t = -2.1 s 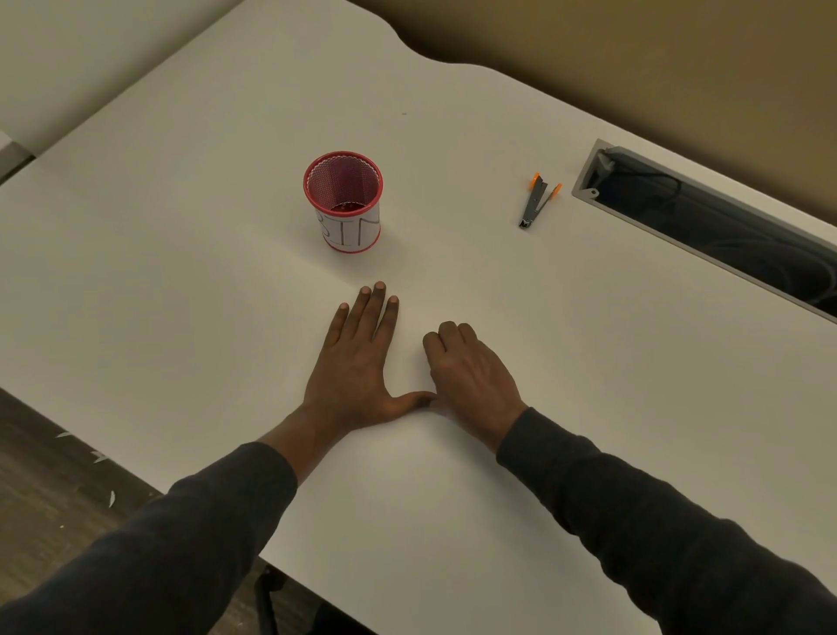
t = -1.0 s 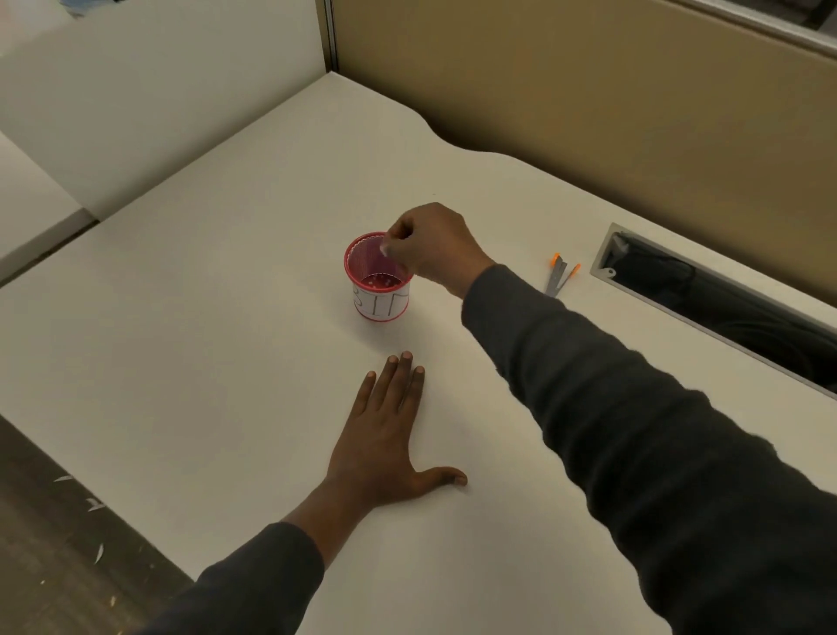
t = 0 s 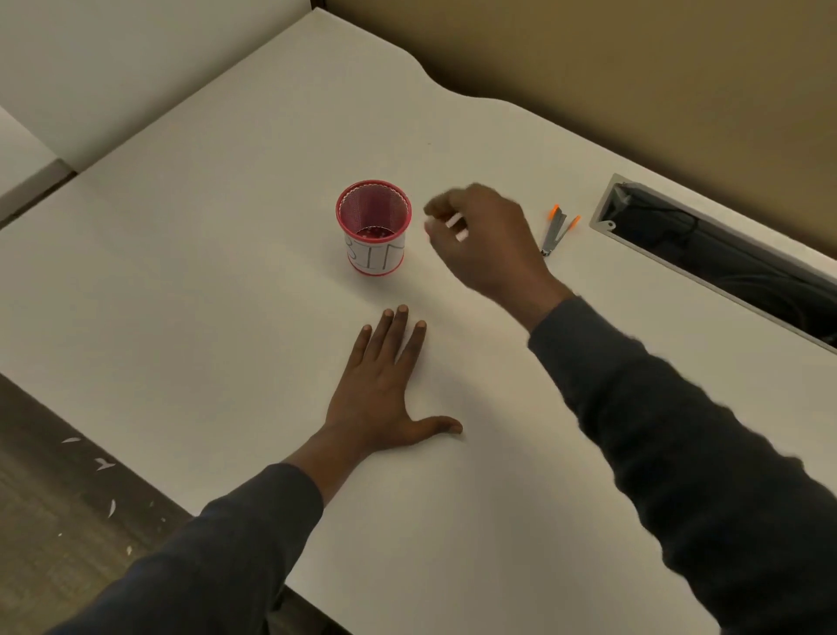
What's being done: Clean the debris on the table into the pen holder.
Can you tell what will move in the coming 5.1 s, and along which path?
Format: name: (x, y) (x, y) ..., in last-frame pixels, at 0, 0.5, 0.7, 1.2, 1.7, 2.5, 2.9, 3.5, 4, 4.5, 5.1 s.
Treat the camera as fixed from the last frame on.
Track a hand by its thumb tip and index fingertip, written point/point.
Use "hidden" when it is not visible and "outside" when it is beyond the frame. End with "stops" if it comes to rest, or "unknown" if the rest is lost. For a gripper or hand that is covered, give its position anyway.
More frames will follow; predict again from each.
small cluster of staples and paper bits: (454, 380) (454, 380) (454, 380) (454, 383) (452, 380) hidden hidden (461, 377) (446, 285) (372, 202) hidden
right hand: (429, 218)/(428, 208) (497, 437)/(494, 392) (486, 426)/(478, 387) (455, 425)/(450, 398) (479, 414)/(472, 383) (447, 418)/(446, 378) (449, 413)/(452, 393) (471, 368)/(464, 368) (455, 284)/(447, 278) (374, 193)/(376, 194) (382, 206)/(374, 200)

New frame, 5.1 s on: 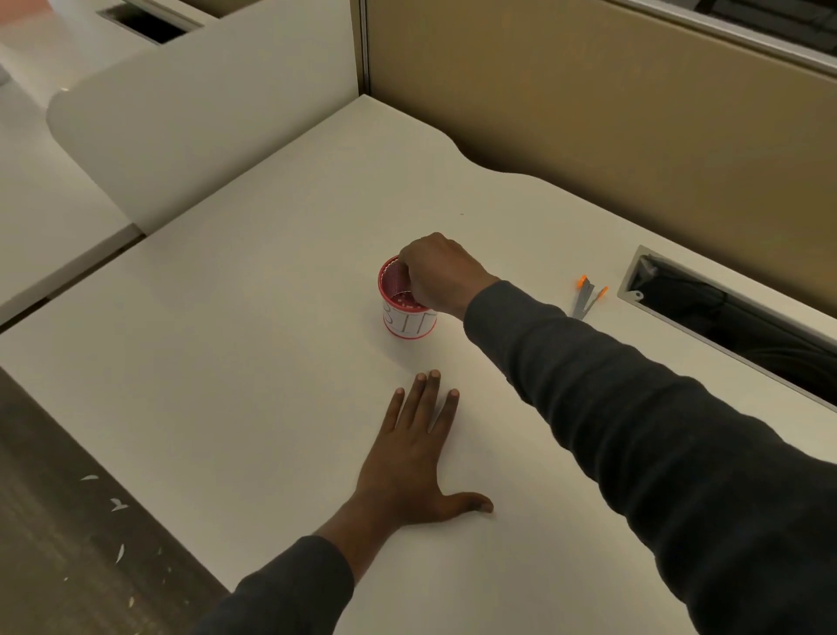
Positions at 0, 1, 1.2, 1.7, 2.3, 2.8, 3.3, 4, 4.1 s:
pinch of tiny debris: hidden (496, 459) (496, 459) (487, 456) (484, 447) (480, 446) (502, 392) hidden hidden
right hand: (420, 277)/(412, 270) (535, 507)/(523, 469) (515, 509)/(512, 463) (502, 487)/(496, 457) (483, 446)/(484, 441) (480, 438)/(485, 439) (503, 393)/(500, 401) (411, 275)/(409, 267) (412, 277)/(406, 270)

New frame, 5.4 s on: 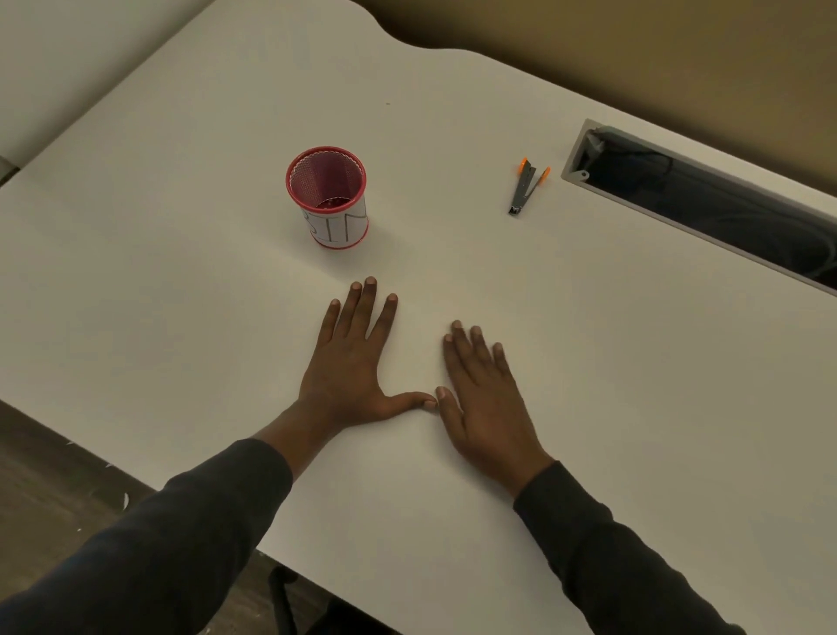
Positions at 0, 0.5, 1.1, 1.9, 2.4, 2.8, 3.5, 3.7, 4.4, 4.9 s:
pinch of tiny debris: hidden hidden (436, 347) (451, 337) (461, 331) (425, 270) hidden hidden hidden hidden
right hand: (440, 386)/(451, 334) (441, 384)/(439, 352) (431, 349)/(442, 340) (436, 338)/(443, 342) (470, 329)/(461, 331) (427, 269)/(429, 269) (323, 164)/(317, 158) (334, 154)/(339, 151) (442, 357)/(443, 350) (433, 346)/(435, 344)

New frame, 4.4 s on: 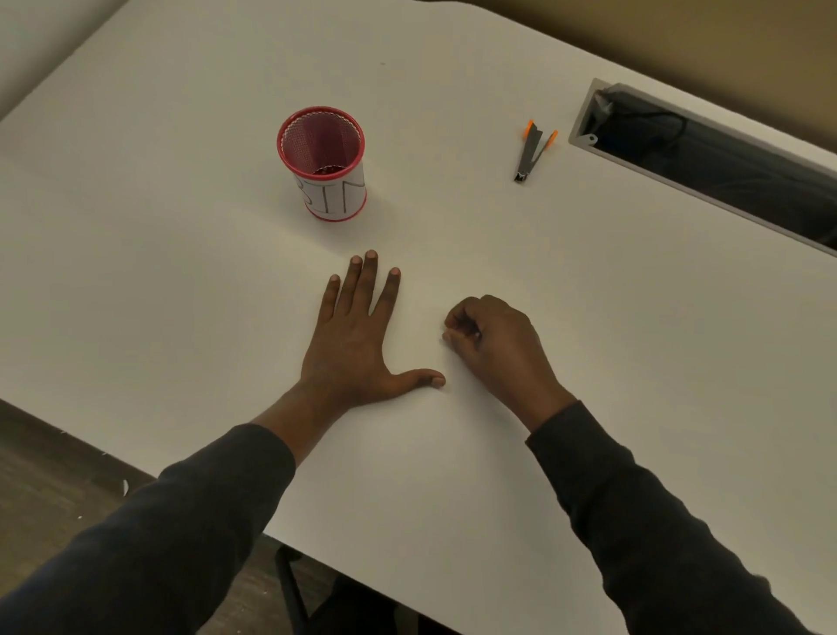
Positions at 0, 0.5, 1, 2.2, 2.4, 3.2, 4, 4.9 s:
right hand: (449, 333)/(450, 326) (439, 321)/(441, 319) (443, 316)/(446, 322) (457, 308)/(435, 305) (451, 312)/(435, 305) (478, 354)/(460, 332) (429, 323)/(447, 322) (458, 308)/(457, 319)

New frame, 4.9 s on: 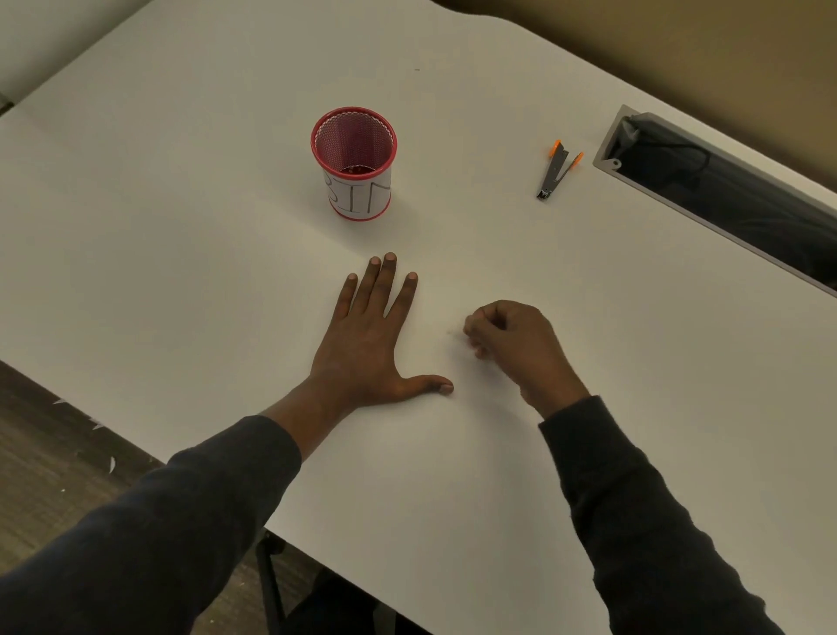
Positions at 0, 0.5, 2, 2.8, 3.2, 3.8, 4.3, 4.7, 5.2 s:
tiny debris speck: (454, 333) (454, 333) hidden (443, 328) (441, 328) (464, 310) (457, 225) (354, 130) hidden
right hand: (473, 319)/(471, 329) (466, 330)/(467, 325) (488, 302)/(478, 303) (452, 325)/(446, 324) (448, 318)/(449, 325) (468, 308)/(466, 318) (458, 228)/(453, 230) (355, 121)/(356, 117) (355, 121)/(341, 105)

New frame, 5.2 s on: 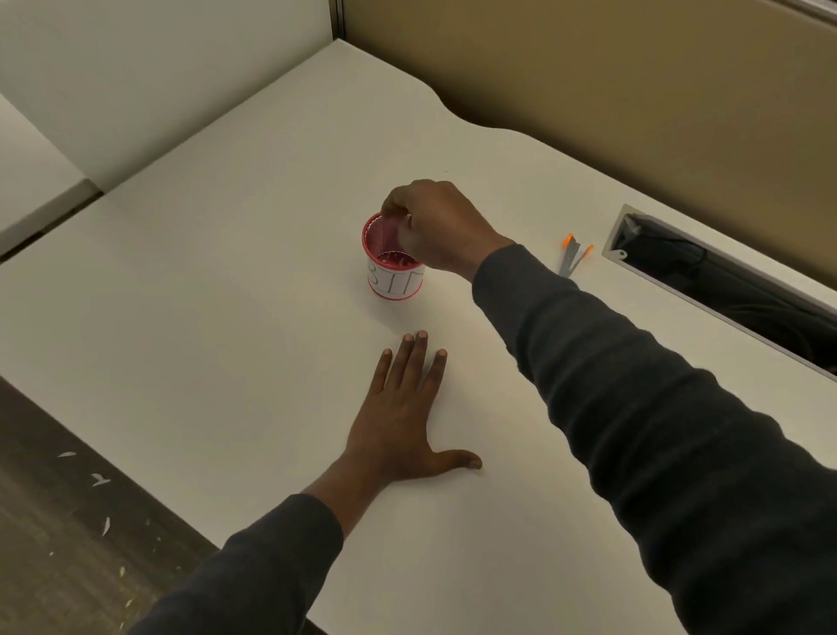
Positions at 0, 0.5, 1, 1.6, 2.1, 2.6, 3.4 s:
tiny white scrap: hidden hidden hidden (479, 409) (475, 378) (469, 342) hidden
left hand: (480, 455)/(443, 344) (480, 456)/(439, 347) (471, 446)/(460, 400) (464, 406)/(467, 406) (458, 418)/(460, 414) (476, 327)/(474, 340) (388, 226)/(380, 222)
right hand: (403, 224)/(390, 209) (508, 452)/(522, 406) (506, 455)/(535, 408) stops

